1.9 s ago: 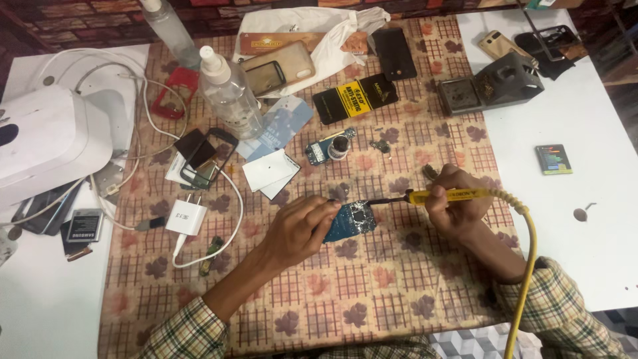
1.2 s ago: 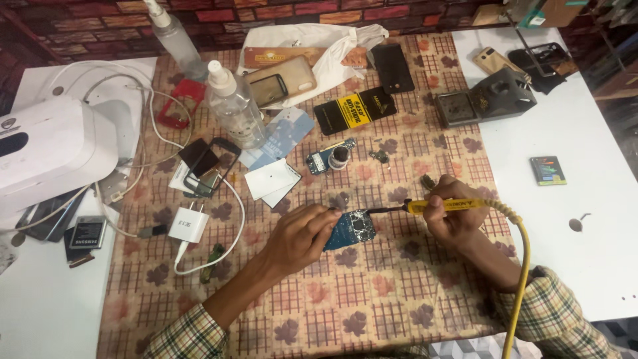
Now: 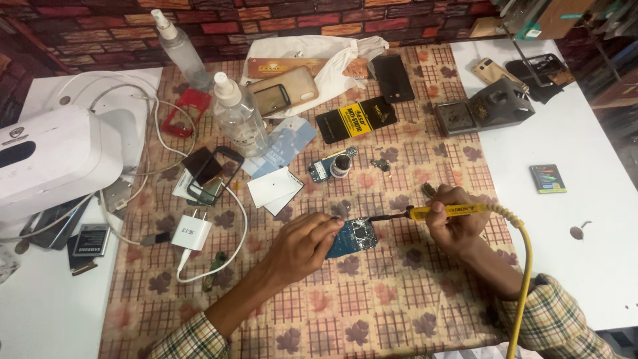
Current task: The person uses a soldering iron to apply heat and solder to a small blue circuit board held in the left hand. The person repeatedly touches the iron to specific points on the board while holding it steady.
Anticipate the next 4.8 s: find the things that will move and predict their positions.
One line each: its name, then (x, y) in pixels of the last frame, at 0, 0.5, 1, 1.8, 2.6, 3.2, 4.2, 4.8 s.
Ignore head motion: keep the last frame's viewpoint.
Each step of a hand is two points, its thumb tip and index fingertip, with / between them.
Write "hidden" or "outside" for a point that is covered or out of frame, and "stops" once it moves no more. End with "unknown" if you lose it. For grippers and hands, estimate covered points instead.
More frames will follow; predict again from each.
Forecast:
left hand: (336, 234)/(338, 220) (336, 232)/(339, 218) (336, 233)/(338, 219) (337, 233)/(340, 218) (337, 233)/(340, 218) (337, 234)/(340, 220) (337, 233)/(338, 217) (330, 229)/(325, 214)

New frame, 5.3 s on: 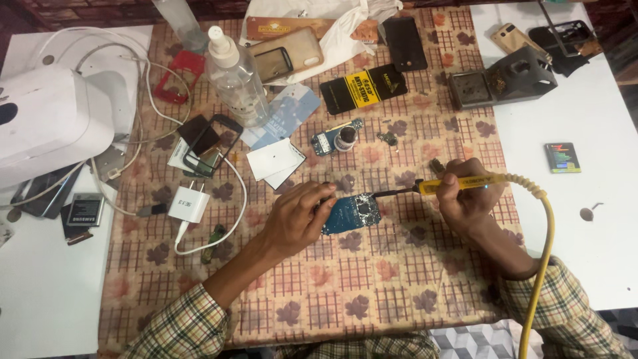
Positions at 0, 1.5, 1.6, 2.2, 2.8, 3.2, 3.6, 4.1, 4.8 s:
right hand: (448, 170)/(448, 177) (446, 182)/(445, 183) (448, 183)/(448, 184) stops

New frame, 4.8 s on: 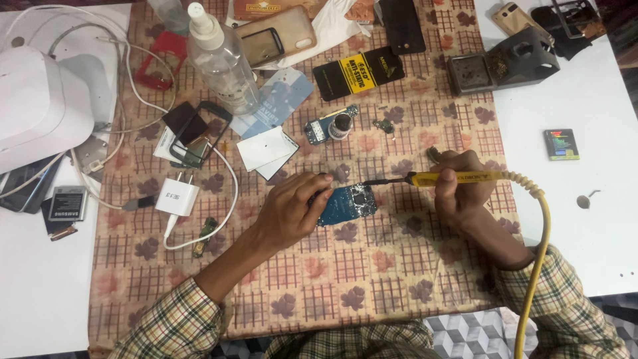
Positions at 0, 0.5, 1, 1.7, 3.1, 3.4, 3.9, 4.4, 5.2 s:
yellow soldering iron: (439, 177) (439, 177) (438, 177) (437, 176) (437, 176) (438, 176) (434, 164) (416, 167) (445, 180)
small round flux container: (341, 126) (341, 126) (341, 126) (341, 126) (341, 126) (341, 126) (341, 126) (349, 143) (347, 123)
right hand: (449, 168)/(441, 171) (445, 167)/(441, 169) (446, 166)/(439, 167) (445, 165)/(440, 167) (447, 168)/(438, 170) (447, 167)/(438, 169) (434, 170)/(437, 160) (408, 172)/(409, 159) (465, 179)/(460, 170)

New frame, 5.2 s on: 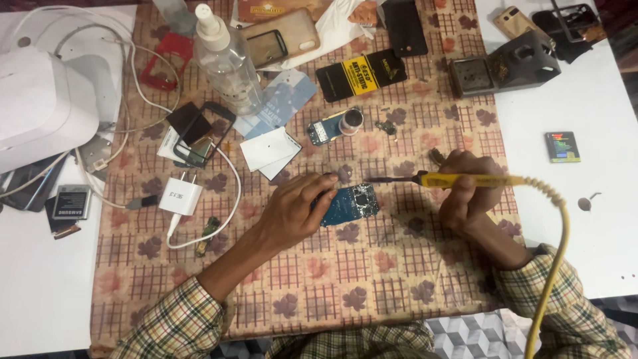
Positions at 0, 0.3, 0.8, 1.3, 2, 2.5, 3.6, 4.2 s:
right hand: (468, 179)/(463, 171) (467, 172)/(468, 162) (458, 170)/(458, 160) (458, 174)/(462, 165) (456, 174)/(457, 168) (455, 176)/(455, 171) (453, 183)/(459, 172) (452, 183)/(452, 175)

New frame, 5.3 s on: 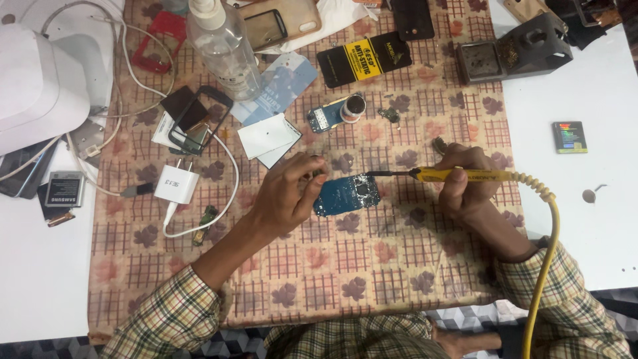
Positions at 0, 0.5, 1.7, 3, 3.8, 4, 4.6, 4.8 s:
right hand: (456, 171)/(457, 162) (459, 171)/(454, 166) (460, 172)/(469, 170) (448, 180)/(451, 171) (446, 187)/(457, 183) (455, 181)/(464, 174) (457, 183)/(461, 174) (452, 185)/(458, 178)

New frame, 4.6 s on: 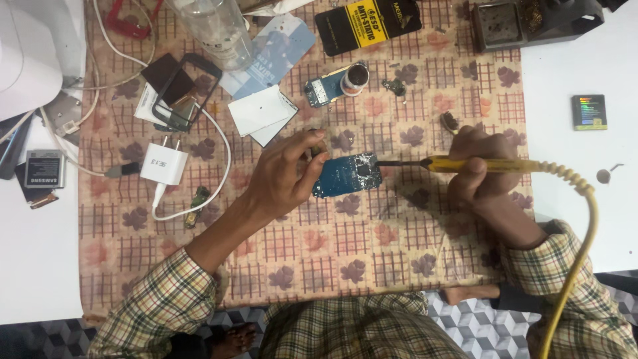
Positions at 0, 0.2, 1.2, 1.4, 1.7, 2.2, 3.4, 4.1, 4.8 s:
right hand: (472, 163)/(478, 153) (465, 166)/(474, 157) (471, 160)/(470, 149) (458, 167)/(467, 155) (462, 168)/(471, 155) (463, 168)/(473, 156) (460, 166)/(470, 158) (476, 140)/(466, 137) (472, 147)/(475, 143)

